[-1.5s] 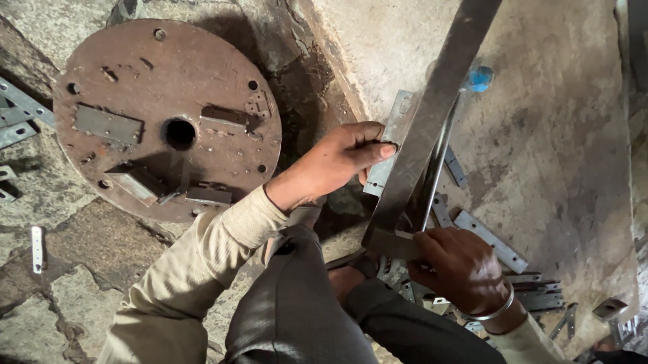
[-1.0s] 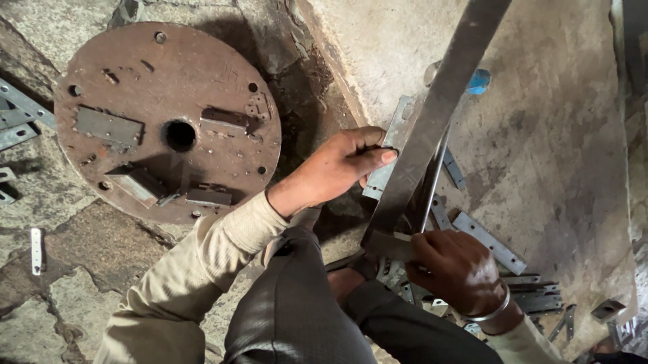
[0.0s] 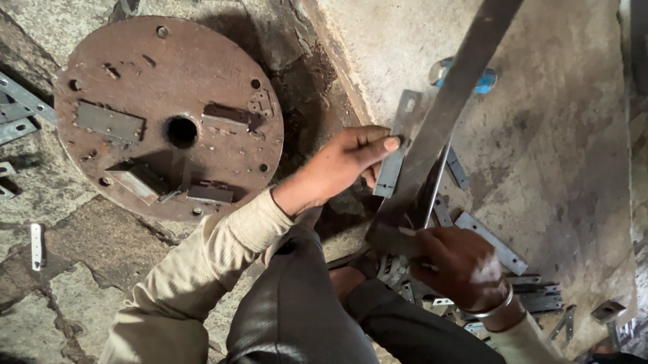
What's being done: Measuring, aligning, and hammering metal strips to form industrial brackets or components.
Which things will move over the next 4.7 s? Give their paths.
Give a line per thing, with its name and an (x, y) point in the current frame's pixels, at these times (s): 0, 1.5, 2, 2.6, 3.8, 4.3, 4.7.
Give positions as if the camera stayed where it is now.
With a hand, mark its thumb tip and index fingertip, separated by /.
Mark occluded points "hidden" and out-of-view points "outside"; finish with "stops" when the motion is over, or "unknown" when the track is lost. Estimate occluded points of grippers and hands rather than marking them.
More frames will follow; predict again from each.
steel try square: (433, 136) (438, 133) (437, 135) (473, 160) (431, 130) (410, 109) (410, 101)
silver metal strip with keyhole slot: (398, 144) (391, 115) (388, 125) (404, 148) (398, 116) (388, 89) (384, 95)
left hand: (392, 146)/(399, 151) (381, 114)/(391, 125) (387, 136)/(401, 136) (399, 159)/(421, 162) (400, 127)/(398, 139) (391, 103)/(365, 119) (387, 108)/(359, 124)
right hand: (410, 251)/(420, 244) (418, 250)/(424, 229) (418, 254)/(427, 236) (411, 259)/(440, 218) (406, 249)/(414, 213) (401, 228)/(406, 190) (396, 230)/(401, 192)

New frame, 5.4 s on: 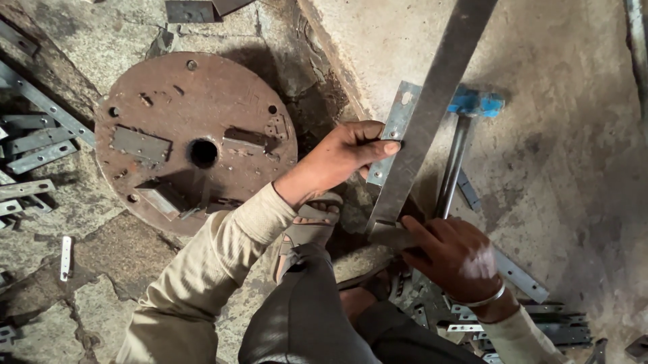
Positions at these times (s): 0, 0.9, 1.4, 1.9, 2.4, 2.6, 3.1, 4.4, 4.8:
steel try square: (423, 126) (430, 126) (429, 129) (431, 129) (430, 126) (433, 121) (434, 120) (442, 108) (534, 183)
silver metal strip with keyhole slot: (394, 132) (400, 136) (399, 134) (400, 123) (412, 97) (413, 95) (413, 98) hidden hidden
left hand: (395, 148)/(388, 159) (404, 155)/(395, 162) (405, 154)/(388, 162) (401, 140)/(373, 146) (410, 112)/(382, 124) (411, 113)/(381, 126) (411, 113)/(379, 127) (113, 66)/(133, 40) (300, 126)/(314, 122)
right hand: (404, 256)/(406, 219) (404, 257)/(407, 221) (405, 253)/(408, 221) (407, 254)/(408, 218) (399, 259)/(403, 226) (399, 259)/(403, 225) (398, 261)/(402, 224) (404, 229)/(417, 196) (487, 199)/(498, 200)

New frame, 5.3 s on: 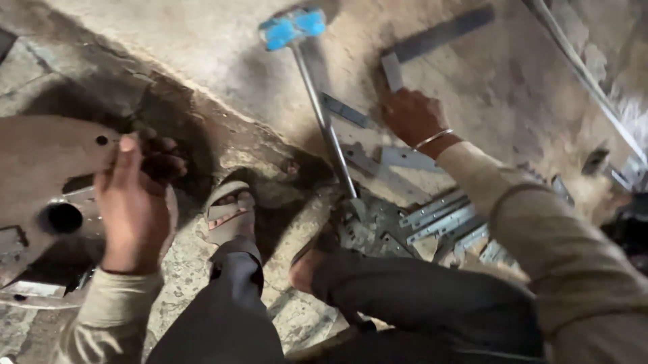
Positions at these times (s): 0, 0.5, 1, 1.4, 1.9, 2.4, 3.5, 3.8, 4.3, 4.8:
steel try square: (417, 45) (391, 47) stops
dark short metal strip with holes: (345, 111) (345, 111) (314, 101) (280, 90) (199, 83) (195, 75) (214, 88) (219, 87) (217, 92) (188, 79)
blue-headed hammer: (311, 89) (311, 89) (311, 89) (311, 89) (313, 64) (319, 69) (309, 96) (284, 67) (273, 97) (321, 83)
left hand: (145, 148)/(157, 140) (175, 54)/(185, 69) (264, 111)/(253, 110) (284, 110)/(288, 120) (206, 91)/(220, 97) (193, 77)/(215, 84) (221, 109)/(231, 123) (223, 111)/(233, 129) (223, 117)/(231, 134) (194, 99)/(184, 101)
right hand: (384, 112)/(386, 98) (366, 164)/(372, 149) (360, 139)/(367, 136) (301, 110)/(296, 108) (304, 80)/(323, 67) (316, 91)/(328, 68) (299, 131)/(301, 134) (290, 113)/(291, 129) (282, 131)/(296, 139) (321, 111)/(328, 126)

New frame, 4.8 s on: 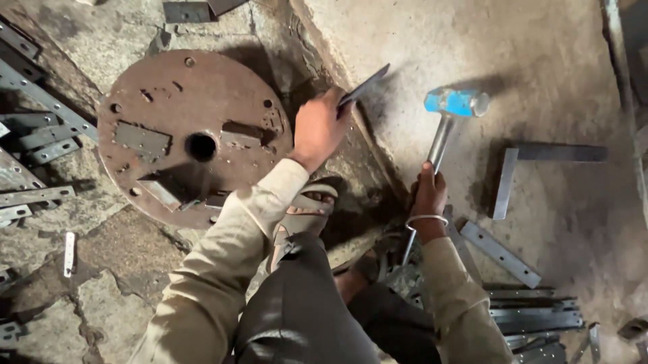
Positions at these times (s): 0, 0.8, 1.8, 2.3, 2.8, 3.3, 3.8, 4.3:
dark short metal strip with holes: (362, 87) (375, 95) (373, 101) (373, 111) (387, 103) (388, 102) (387, 105) (390, 110)
blue-headed hammer: (439, 142) (431, 141) (423, 122) (426, 121) (437, 123) stops
left hand: (350, 103)/(339, 99) (364, 111)/(360, 119) (362, 119)/(350, 127) (360, 127)/(354, 143) (382, 110)/(392, 128) (381, 108)/(393, 120) (381, 112)/(395, 125) (376, 103)/(394, 121)
right hand: (428, 164)/(423, 179) (418, 167)/(413, 181) (416, 159)/(408, 171) (421, 152)/(424, 160) (427, 150)/(429, 159) stops

